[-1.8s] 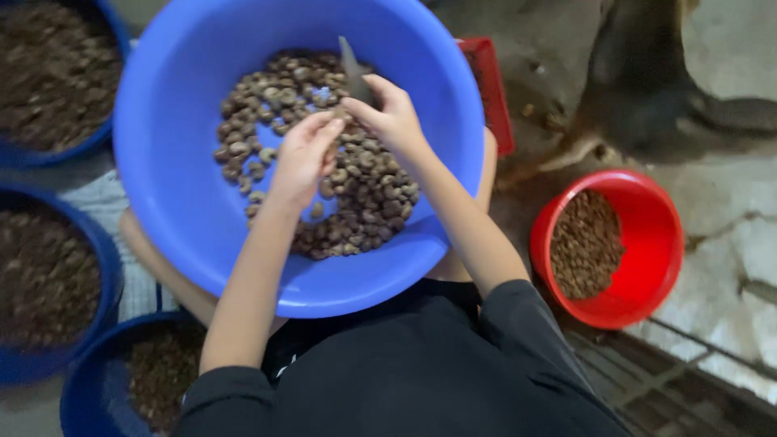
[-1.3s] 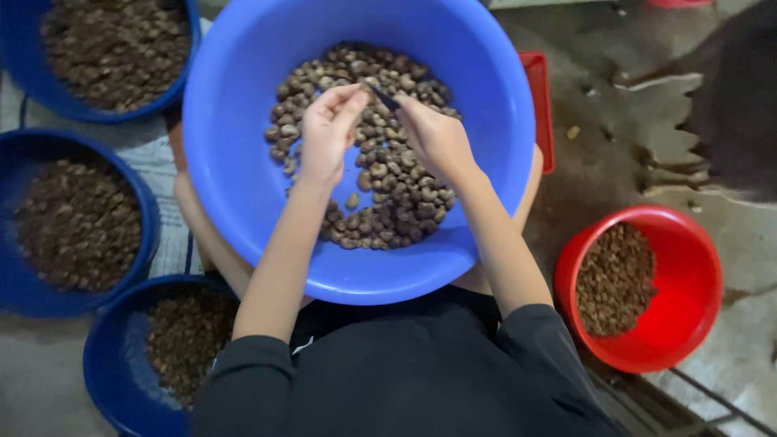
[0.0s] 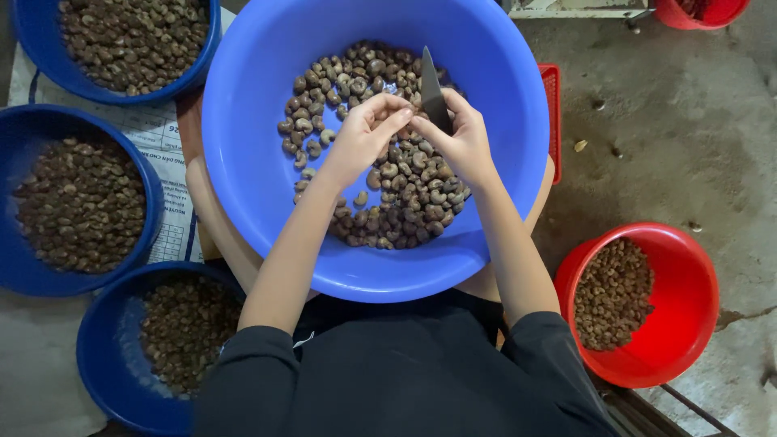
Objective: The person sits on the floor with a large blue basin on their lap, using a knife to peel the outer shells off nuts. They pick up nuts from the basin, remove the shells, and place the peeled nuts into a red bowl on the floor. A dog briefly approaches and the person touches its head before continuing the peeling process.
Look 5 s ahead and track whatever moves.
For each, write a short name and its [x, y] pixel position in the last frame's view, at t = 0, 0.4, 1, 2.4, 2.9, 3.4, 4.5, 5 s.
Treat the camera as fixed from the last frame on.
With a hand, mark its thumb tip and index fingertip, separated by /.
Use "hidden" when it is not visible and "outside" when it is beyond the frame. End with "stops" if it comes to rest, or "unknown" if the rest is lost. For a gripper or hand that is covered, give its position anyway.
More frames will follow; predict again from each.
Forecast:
small dark-handled knife: [432, 92] [419, 98] [436, 86] [424, 94] [472, 94] [622, 89] [400, 87] [416, 86]
brown cashew nut: [415, 113] [392, 89] [405, 98] [395, 98] [440, 127] hidden hidden hidden
left hand: [408, 112]/[415, 110] [389, 96]/[386, 87] [401, 105]/[401, 99] [396, 108]/[399, 103] [434, 133]/[435, 127] [414, 115]/[430, 112] [371, 84]/[374, 63] [386, 88]/[384, 57]
right hand: [412, 118]/[421, 100] [426, 114]/[427, 113] [431, 108]/[431, 98] [434, 108]/[432, 101] [444, 116]/[450, 112] [610, 88]/[605, 109] [414, 102]/[417, 95] [420, 99]/[417, 95]

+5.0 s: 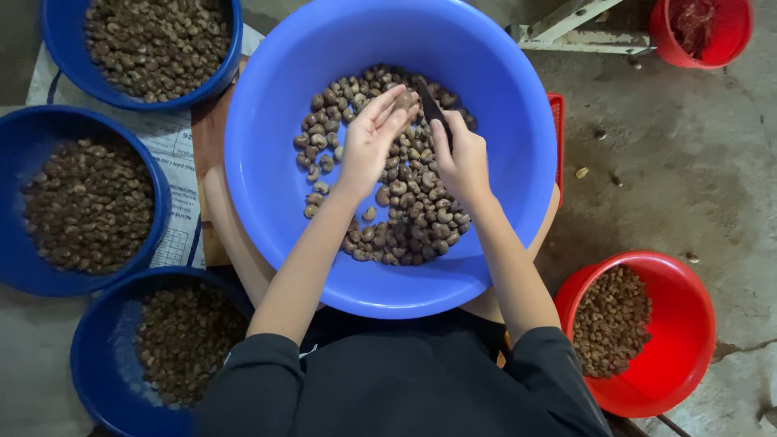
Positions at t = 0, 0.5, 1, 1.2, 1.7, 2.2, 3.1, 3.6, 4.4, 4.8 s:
small dark-handled knife: [432, 112] [452, 101] [424, 114] [430, 117] [451, 106] [449, 102] [436, 115] [616, 126] [545, 75] [490, 69]
brown cashew nut: [406, 100] [428, 118] [400, 107] [399, 103] [419, 119] [421, 119] [412, 121] hidden hidden hidden
left hand: [405, 113]/[404, 83] [425, 137]/[430, 111] [400, 119]/[397, 99] [399, 114]/[395, 95] [416, 130]/[417, 111] [420, 130]/[428, 117] [419, 133]/[410, 114] [451, 186]/[447, 163] [392, 207]/[400, 175] [428, 171]/[405, 132]
right hand: [435, 124]/[432, 120] [434, 125]/[433, 119] [436, 130]/[435, 119] [440, 129]/[439, 119] [441, 121]/[445, 106] [444, 120]/[440, 120] [443, 129]/[442, 125] [579, 126]/[590, 135] [521, 76]/[534, 97] [478, 77]/[491, 85]

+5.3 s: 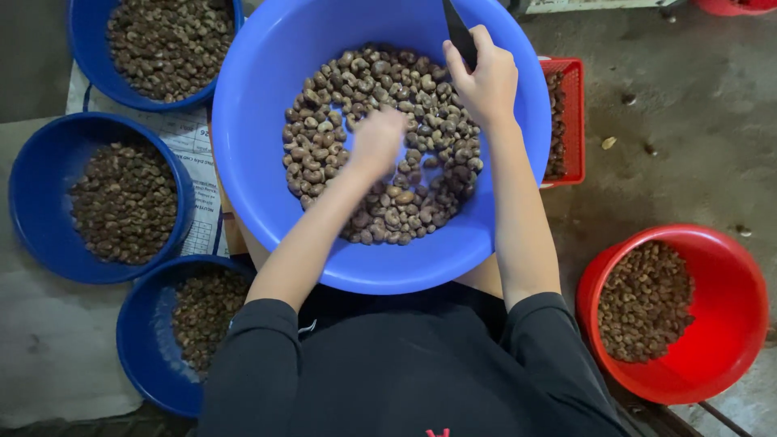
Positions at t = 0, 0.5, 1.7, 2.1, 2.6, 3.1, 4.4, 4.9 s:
small dark-handled knife: [459, 34] [435, 49] [401, 74] [384, 78] [418, 47] [388, 66] [419, 45] [397, 70]
brown cashew nut: hidden hidden [353, 61] [360, 63] [387, 77] [352, 62] [388, 81] [375, 82]
left hand: [391, 127]/[397, 140] [385, 92]/[388, 88] [349, 72]/[335, 65] [360, 79]/[335, 69] [381, 90]/[371, 58] [355, 79]/[346, 52] [389, 91]/[388, 71] [376, 95]/[372, 84]
right hand: [448, 46]/[466, 53] [433, 57]/[442, 62] [409, 87]/[409, 77] [397, 91]/[404, 95] [403, 80]/[402, 77] [405, 86]/[402, 74] [406, 75]/[407, 71] [407, 79]/[405, 85]

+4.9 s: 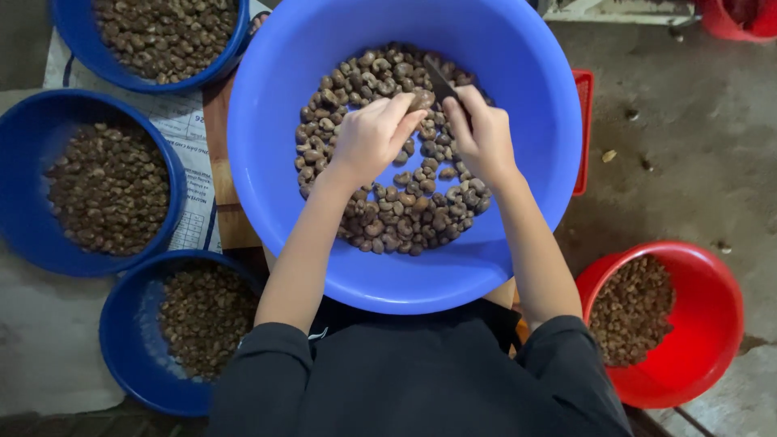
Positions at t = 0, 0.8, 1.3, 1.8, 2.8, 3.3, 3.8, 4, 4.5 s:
small dark-handled knife: [442, 87] [693, 172] [507, 52] [448, 82] [438, 91] [469, 72] [447, 83] [455, 85] [456, 79]
brown cashew nut: hidden hidden hidden [425, 108] [408, 86] [443, 107] [415, 78] [417, 83] [442, 113]
left hand: [421, 115]/[416, 102] [424, 159]/[436, 156] [412, 146]/[413, 147] [424, 122]/[419, 100] [413, 97]/[408, 82] [443, 121]/[445, 99] [418, 92]/[415, 84] [420, 97]/[412, 86] [440, 122]/[441, 107]
right hand: [451, 98]/[448, 103] [670, 172]/[678, 175] [489, 65]/[507, 56] [429, 105]/[442, 86] [451, 109]/[451, 97] [456, 106]/[456, 96] [460, 104]/[461, 97] [461, 101]/[462, 91] [453, 104]/[449, 97]

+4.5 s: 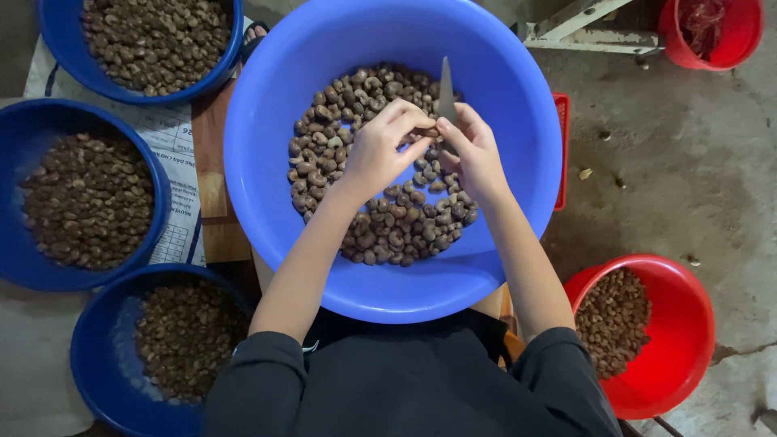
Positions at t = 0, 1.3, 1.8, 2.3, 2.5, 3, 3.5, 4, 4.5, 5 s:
small dark-handled knife: [446, 97] [559, 106] [624, 141] [496, 76] [484, 84] [411, 117] [413, 121] [419, 117] [446, 104] [431, 114]
brown cashew nut: hidden hidden hidden hidden hidden [385, 105] [392, 110] [396, 108] [427, 119] [411, 118]
left hand: [430, 137]/[432, 122] [438, 135]/[436, 120] [457, 183]/[474, 180] [443, 258]/[440, 247] [458, 191]/[459, 192] [391, 116]/[387, 92] [395, 119]/[392, 103] [400, 122]/[393, 105] [432, 134]/[431, 113] [412, 128]/[409, 126]
right hand: [443, 120]/[439, 113] [518, 128]/[533, 131] [595, 147]/[596, 162] [475, 93]/[490, 109] [469, 97]/[481, 114] [425, 136]/[426, 130] [431, 139]/[435, 141] [432, 137]/[432, 127] [435, 132]/[431, 123] [439, 129]/[438, 120]

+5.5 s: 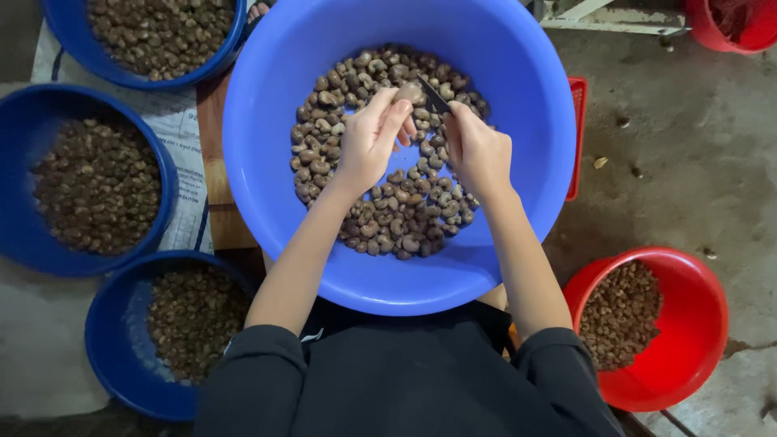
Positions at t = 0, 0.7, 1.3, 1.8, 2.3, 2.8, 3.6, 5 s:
small dark-handled knife: [436, 98] [455, 95] [455, 103] [430, 109] [581, 105] [480, 159] [404, 127] [402, 122]
brown cashew nut: [410, 93] [431, 125] [431, 118] [408, 100] hidden hidden hidden hidden
left hand: [404, 106]/[417, 106] [434, 139]/[430, 121] [428, 128]/[426, 115] [410, 109]/[406, 99] [429, 137]/[424, 118] [475, 168]/[481, 157] [423, 136]/[418, 145] [417, 134]/[415, 136]
right hand: [449, 120]/[448, 109] [443, 125]/[443, 111] [448, 116]/[449, 106] [441, 124]/[440, 114] [537, 110]/[547, 112] [487, 179]/[500, 147] outside outside

